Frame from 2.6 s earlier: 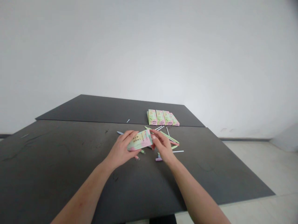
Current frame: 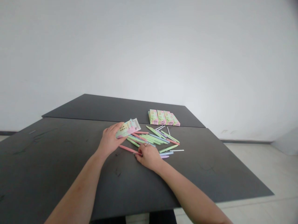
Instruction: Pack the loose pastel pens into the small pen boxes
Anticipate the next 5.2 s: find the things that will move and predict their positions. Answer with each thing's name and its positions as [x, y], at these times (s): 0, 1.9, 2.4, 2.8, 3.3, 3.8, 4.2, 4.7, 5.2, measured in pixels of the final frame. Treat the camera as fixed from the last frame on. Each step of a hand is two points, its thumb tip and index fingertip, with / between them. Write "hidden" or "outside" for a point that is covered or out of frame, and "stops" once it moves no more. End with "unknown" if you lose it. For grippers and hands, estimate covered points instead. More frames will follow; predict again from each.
small pink and green pen box: [127, 129] [132, 134] [133, 135] [135, 136] [137, 138] [137, 138] [137, 139] [136, 139] [131, 131]
pink pen: [130, 150] hidden [155, 131] [152, 133] [149, 135] [149, 136] hidden hidden hidden
left hand: [126, 135]/[124, 124] [130, 139]/[130, 128] [131, 140]/[132, 129] [132, 141]/[134, 130] [134, 143]/[137, 133] [134, 144]/[137, 133] [134, 145]/[138, 133] [134, 144]/[138, 133] [128, 137]/[127, 127]

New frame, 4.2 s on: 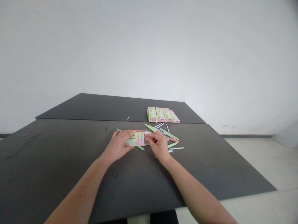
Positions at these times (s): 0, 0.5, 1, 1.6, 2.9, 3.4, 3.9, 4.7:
small pink and green pen box: [135, 139] [134, 139] [128, 131] [126, 129] [129, 132] [130, 134] [131, 135] [133, 137]
pink pen: hidden hidden [138, 137] [137, 136] [151, 128] [150, 133] [147, 135] [145, 138]
left hand: [132, 145]/[136, 132] [132, 144]/[135, 132] [125, 137]/[124, 126] [123, 136]/[122, 125] [126, 138]/[125, 127] [127, 139]/[128, 128] [129, 141]/[130, 130] [131, 142]/[133, 132]
right hand: [147, 138]/[146, 137] [147, 139]/[142, 137] [158, 133]/[154, 132] [141, 137]/[140, 138] [160, 131]/[159, 130] [156, 134]/[155, 134] [154, 135]/[153, 135] [149, 138]/[147, 138]

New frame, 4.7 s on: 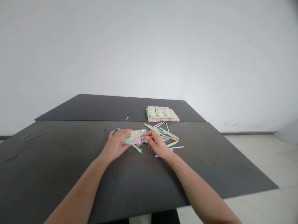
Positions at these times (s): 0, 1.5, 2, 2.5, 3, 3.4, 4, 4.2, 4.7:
small pink and green pen box: [133, 137] [134, 138] [134, 139] [131, 134] [124, 128] [122, 127] [124, 127] [124, 127] [128, 132]
pink pen: [135, 143] [135, 143] [135, 143] [135, 143] [135, 143] [127, 143] [128, 144] [132, 141] [137, 139]
left hand: [130, 142]/[132, 131] [132, 143]/[133, 132] [133, 144]/[135, 132] [127, 140]/[129, 129] [122, 135]/[119, 124] [120, 134]/[117, 123] [121, 135]/[119, 124] [122, 135]/[120, 124] [124, 138]/[125, 127]
right hand: [148, 137]/[146, 137] [145, 138]/[143, 136] [145, 140]/[142, 139] [147, 137]/[143, 136] [143, 141]/[140, 143] [134, 144]/[136, 145] [139, 146]/[140, 147] [145, 141]/[146, 142] unknown

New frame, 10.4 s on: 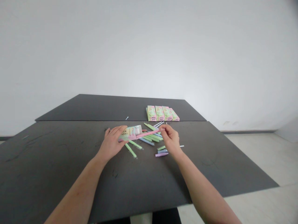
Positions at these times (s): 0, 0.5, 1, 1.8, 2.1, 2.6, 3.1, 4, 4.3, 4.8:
pink pen: [148, 133] [149, 132] [150, 130] [149, 129] [149, 129] [148, 131] [148, 131] [153, 128] [151, 132] [151, 132]
right hand: [162, 129]/[159, 131] [162, 129]/[160, 130] [162, 128]/[160, 130] [162, 127]/[160, 129] [162, 126]/[160, 129] [159, 129]/[157, 130] [156, 130]/[155, 130] [166, 127]/[165, 128] [162, 131]/[161, 134] [156, 138]/[155, 139]

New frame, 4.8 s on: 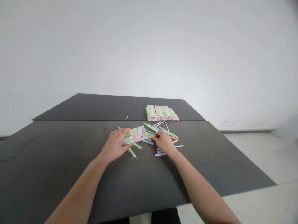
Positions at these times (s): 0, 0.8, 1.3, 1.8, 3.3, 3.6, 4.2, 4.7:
small pink and green pen box: [133, 136] [136, 138] [137, 139] [137, 139] stops
left hand: [131, 142]/[131, 130] [133, 145]/[136, 131] [135, 147]/[137, 132] [135, 146]/[138, 131] [136, 145]/[139, 131] [137, 146]/[143, 133] [138, 147]/[145, 136] [137, 147]/[143, 136]
right hand: [156, 138]/[155, 138] [149, 140]/[145, 131] [148, 140]/[145, 131] [148, 135]/[143, 133] [144, 138]/[144, 128] [145, 137]/[144, 129] [145, 134]/[142, 133] [145, 138]/[145, 127]

